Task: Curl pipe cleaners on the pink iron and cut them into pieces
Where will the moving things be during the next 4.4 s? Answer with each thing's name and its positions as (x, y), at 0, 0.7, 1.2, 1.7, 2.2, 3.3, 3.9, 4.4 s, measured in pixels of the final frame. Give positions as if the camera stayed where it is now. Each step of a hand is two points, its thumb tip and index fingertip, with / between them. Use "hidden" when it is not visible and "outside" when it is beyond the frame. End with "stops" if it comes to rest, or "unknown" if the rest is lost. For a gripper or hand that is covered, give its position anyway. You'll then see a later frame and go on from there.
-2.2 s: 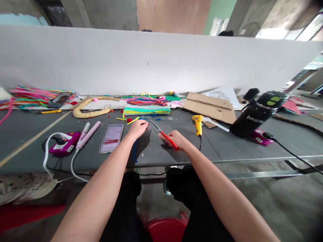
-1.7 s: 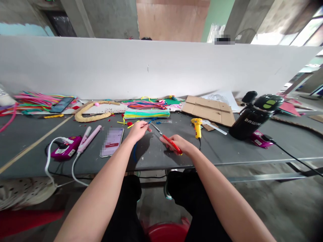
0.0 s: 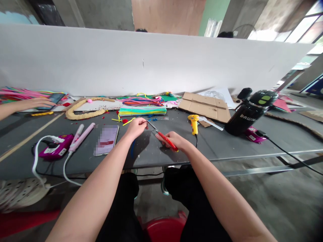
blue pipe cleaner: (133, 143) (133, 144) (147, 125) (144, 123) (146, 122) (146, 123) (145, 124) (143, 121)
left hand: (148, 123)/(148, 126) (149, 123)/(149, 127) (147, 126)/(145, 132) (143, 124)/(144, 128) (145, 123)/(147, 127) (145, 125)/(146, 131) (144, 125)/(145, 131) (142, 123)/(144, 128)

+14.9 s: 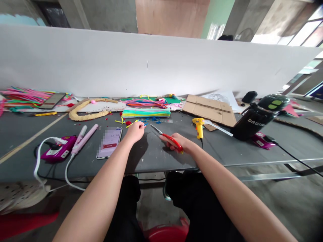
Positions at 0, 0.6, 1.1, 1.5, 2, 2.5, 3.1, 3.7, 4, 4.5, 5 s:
blue pipe cleaner: (145, 126) (149, 122) (151, 122) (152, 122) (152, 123) (151, 125) (148, 123) (151, 123) stops
left hand: (144, 128)/(145, 132) (148, 124)/(148, 128) (151, 125)/(151, 129) (152, 125)/(152, 129) (151, 126)/(152, 129) (150, 127)/(150, 133) (146, 125)/(147, 130) (151, 124)/(151, 130) stops

